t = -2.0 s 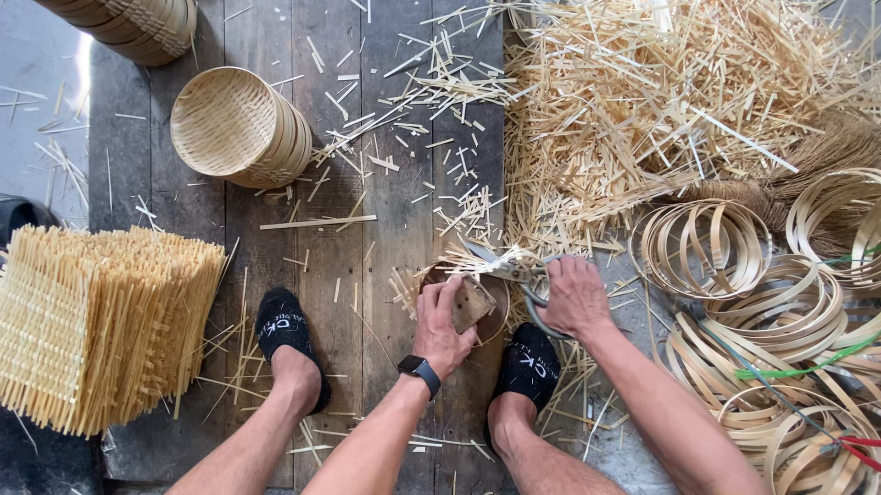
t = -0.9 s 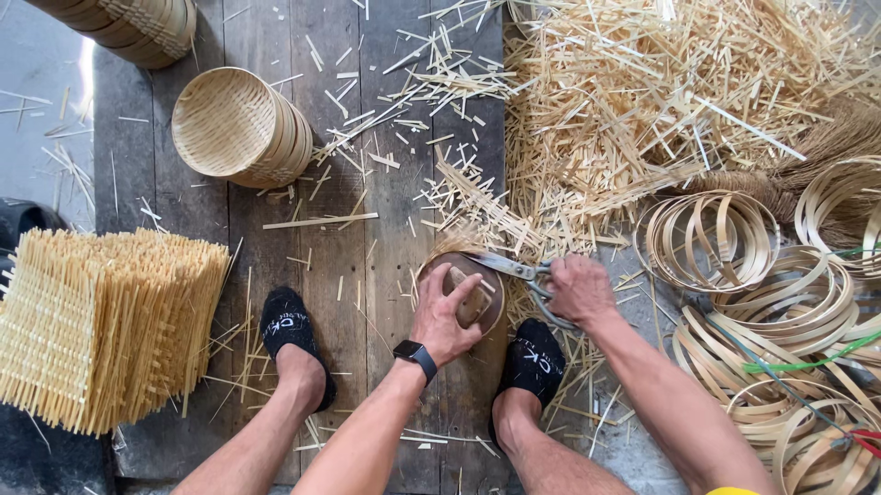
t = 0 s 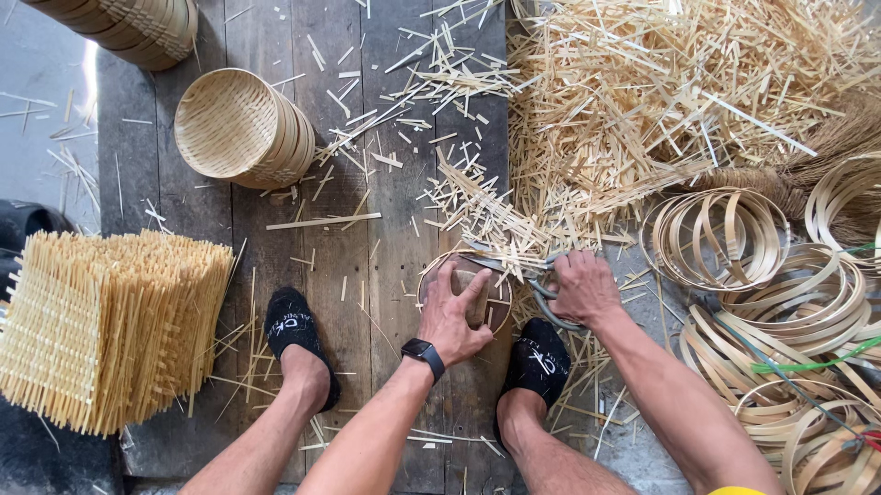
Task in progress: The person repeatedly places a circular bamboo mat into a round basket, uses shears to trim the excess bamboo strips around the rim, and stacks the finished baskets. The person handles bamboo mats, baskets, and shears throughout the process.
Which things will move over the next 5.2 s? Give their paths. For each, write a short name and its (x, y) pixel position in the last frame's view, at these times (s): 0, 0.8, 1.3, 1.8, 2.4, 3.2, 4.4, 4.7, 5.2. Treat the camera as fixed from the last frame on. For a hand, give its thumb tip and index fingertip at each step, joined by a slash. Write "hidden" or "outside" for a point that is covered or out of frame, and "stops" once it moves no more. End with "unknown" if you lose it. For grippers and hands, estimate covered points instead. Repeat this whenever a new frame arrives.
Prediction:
large metal shears: (534, 276) (558, 262) (587, 250) (610, 300) (587, 226) (581, 236) stops
round wooden mold with block handle: (465, 294) (464, 297) (472, 297) (470, 297) (473, 301) (475, 307) (472, 292) (468, 293) (491, 293)
shallow round bamboo basket: (464, 294) (463, 297) (473, 295) (477, 292) (481, 294) (478, 300) (473, 293) (458, 291) (485, 275)
left hand: (483, 331)/(489, 270) (464, 339)/(497, 298) (468, 340)/(501, 290) (465, 247)/(462, 238) (480, 256)/(472, 247) (475, 250)/(474, 245) (451, 316)/(458, 315) (435, 305)/(428, 281) (474, 274)/(476, 272)
right hand: (554, 279)/(568, 272) (562, 280)/(591, 276) (577, 272)/(602, 282) (602, 324)/(619, 316) (575, 256)/(605, 245) (507, 302)/(517, 293) (503, 311)/(501, 313) (517, 301)/(524, 285) (484, 304)/(502, 282)

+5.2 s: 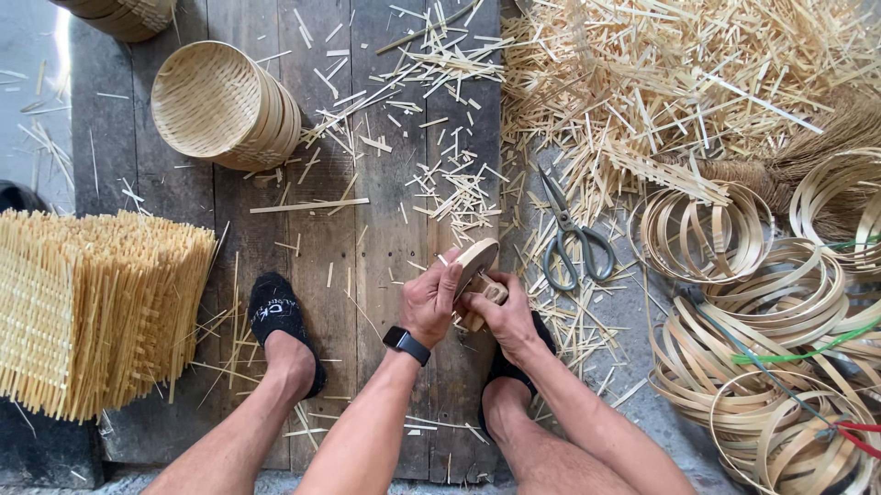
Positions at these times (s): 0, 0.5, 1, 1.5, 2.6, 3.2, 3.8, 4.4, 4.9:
round wooden mold with block handle: (476, 286) (582, 276) (583, 286) (577, 290) (468, 302) (421, 311) (407, 310) stops
shallow round bamboo basket: (467, 267) (418, 289) (416, 270) (191, 91) stops
left hand: (457, 266)/(461, 265) (378, 249)/(376, 267) (434, 319)/(442, 296) (224, 149)/(233, 137) (429, 265)/(434, 259) (166, 262)/(142, 221) (118, 343)/(78, 337) (162, 332)/(102, 306) (67, 334)/(71, 317)
right hand: (469, 297)/(488, 275) (566, 297)/(607, 263) (571, 304)/(610, 272) (576, 309)/(616, 276) (548, 282)/(525, 258) (485, 305)/(483, 318) (484, 311)/(481, 320) (492, 311)/(486, 317) (495, 309)/(487, 317)

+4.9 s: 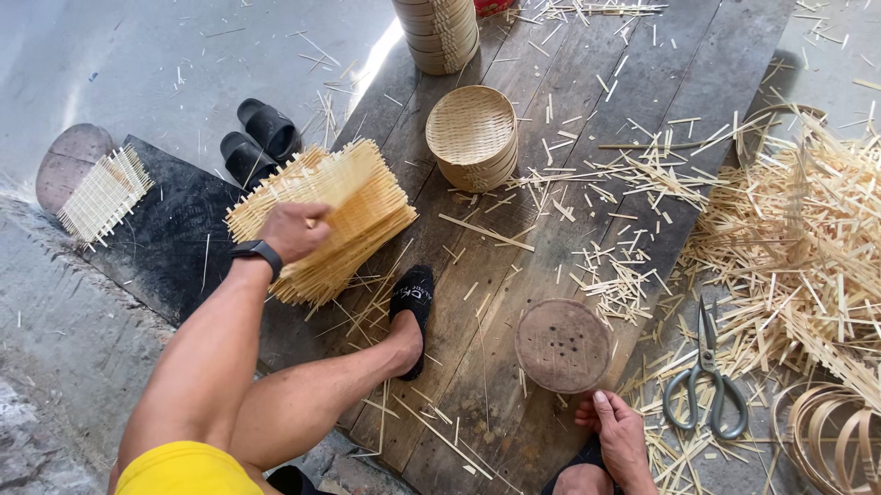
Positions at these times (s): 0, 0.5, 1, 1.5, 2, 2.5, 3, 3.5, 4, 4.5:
woven bamboo mat: (314, 197) (506, 143) (570, 329) (581, 325) (584, 343) stops
bamboo rim hoop: hidden hidden hidden hidden hidden outside outside (639, 343) (597, 374) (592, 373)
left hand: (318, 220)/(325, 211) (447, 227)/(455, 211) (511, 319)/(487, 280) (526, 311)/(506, 284) (515, 272)/(495, 247) (631, 283)/(627, 267) (605, 321)/(575, 394) (555, 273)/(569, 297) (570, 292)/(550, 313) (566, 289)/(558, 314)
right hand: (598, 395)/(584, 399) (638, 379)/(606, 370) (602, 364)/(604, 354) (663, 372)/(676, 369) outside outside (602, 415)/(615, 404) (767, 374)/(714, 378) (702, 358)/(688, 395) (671, 366)/(658, 385)

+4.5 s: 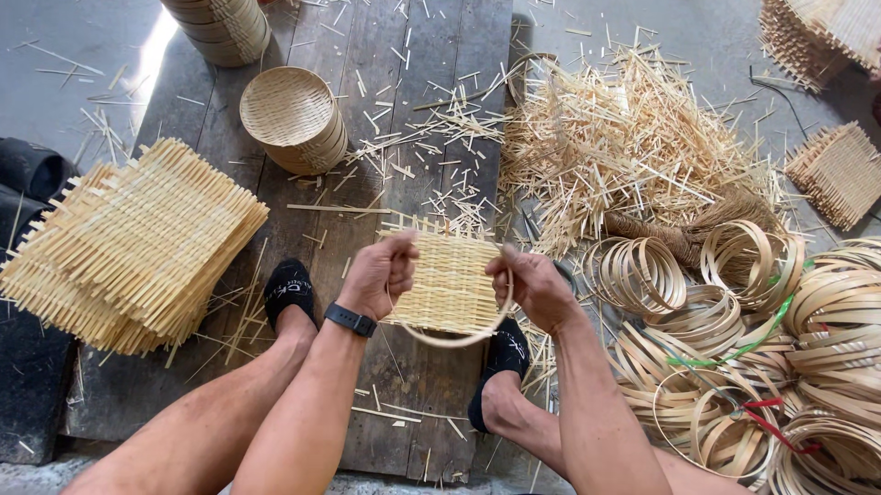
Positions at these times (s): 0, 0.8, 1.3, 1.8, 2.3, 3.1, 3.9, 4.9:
large metal shears: (531, 234) (531, 234) (531, 234) (531, 234) (531, 234) (531, 234) (531, 234) (525, 285)
woven bamboo mat: (447, 279) (447, 279) (447, 279) (447, 279) (447, 279) (439, 248) (433, 260) (454, 267)
bamboo rim hoop: (452, 290) (436, 279) (435, 279) (437, 288) (436, 285) (437, 262) (433, 269) (445, 277)
left hand: (408, 231)/(409, 254) (396, 269)/(391, 262) (397, 275)/(389, 268) (398, 282)/(391, 275) (398, 285)/(391, 279) (422, 226)/(422, 224) (417, 223)/(416, 224) (463, 308)/(443, 251)
right hand: (502, 258)/(499, 278) (476, 273)/(482, 268) (477, 271)/(482, 266) (479, 277)/(483, 272) (478, 273)/(483, 267) (417, 302)/(413, 259) (455, 219)/(445, 219) (535, 306)/(544, 291)

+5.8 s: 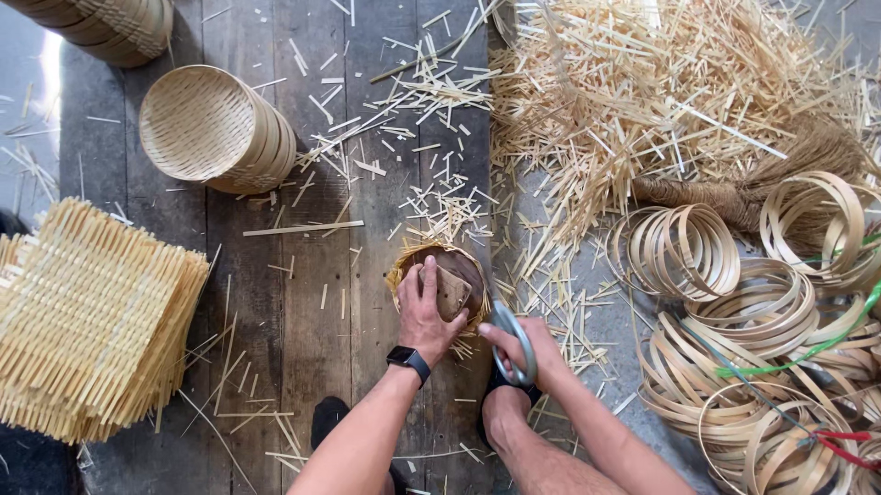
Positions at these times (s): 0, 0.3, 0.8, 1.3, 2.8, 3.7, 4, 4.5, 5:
large metal shears: (507, 334) (527, 308) (529, 293) (525, 285) (520, 283) (521, 282) (514, 283) (521, 277) (535, 269)
round wooden mold with block handle: (446, 286) (443, 292) (458, 297) (457, 298) (462, 305) (451, 301) (442, 297) (443, 296) (453, 300)
woven bamboo mat: (439, 286) (440, 291) (452, 295) (452, 296) (454, 302) (447, 298) (439, 296) (441, 296) (451, 300)
bamboo rim hoop: (439, 286) (440, 291) (452, 295) (452, 296) (454, 302) (447, 298) (439, 296) (442, 295) (452, 300)
left hand: (464, 315)/(429, 256) (456, 327)/(429, 265) (468, 332)/(450, 270) (479, 327)/(434, 267) (479, 332)/(455, 271) (457, 325)/(460, 277) (458, 322)/(442, 267) (462, 325)/(457, 279) (463, 343)/(474, 296)
right hand: (482, 333)/(500, 356) (512, 330)/(535, 339) (558, 303)/(563, 298) (549, 290)/(564, 286) (531, 300)/(557, 279) (530, 298)/(555, 281) (547, 283)/(551, 284) (541, 281)/(554, 284) (540, 290)/(564, 289)

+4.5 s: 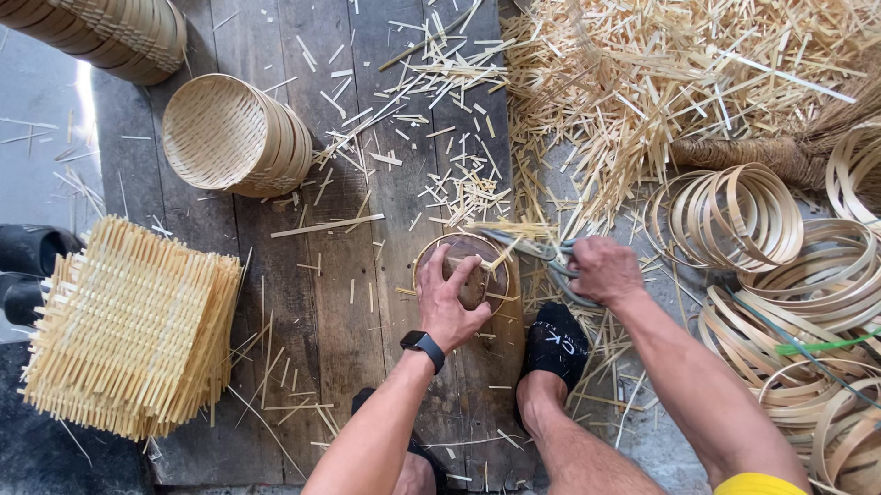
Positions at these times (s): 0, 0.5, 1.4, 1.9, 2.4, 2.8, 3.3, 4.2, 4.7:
large metal shears: (548, 254) (561, 245) (588, 236) stops
round wooden mold with block handle: (464, 278) (474, 282) (487, 300) (484, 295) (479, 279) (475, 278) (511, 285) (526, 327) (528, 326)
woven bamboo mat: (463, 278) (473, 282) (487, 297) (484, 295) (480, 280) (475, 280) (497, 267) (424, 274) (189, 121)
bamboo rim hoop: (463, 278) (473, 282) (487, 297) (484, 295) (480, 280) (475, 280) (497, 267) (424, 274) (189, 121)
left hand: (485, 307)/(477, 260) (486, 326)/(496, 277) (484, 245)/(477, 241) (444, 287)/(441, 283) (461, 315)/(464, 316) (459, 313)/(464, 312) (484, 278)/(482, 259) (467, 301)/(463, 283) (228, 186)/(232, 173)
right hand: (570, 257)/(585, 259) (569, 267)/(596, 265) (519, 282)/(522, 276) (526, 295)/(528, 296) (512, 306)/(509, 308) (509, 302)/(505, 307) (493, 307)/(523, 272) (541, 332)/(536, 299) (548, 331)/(538, 301)

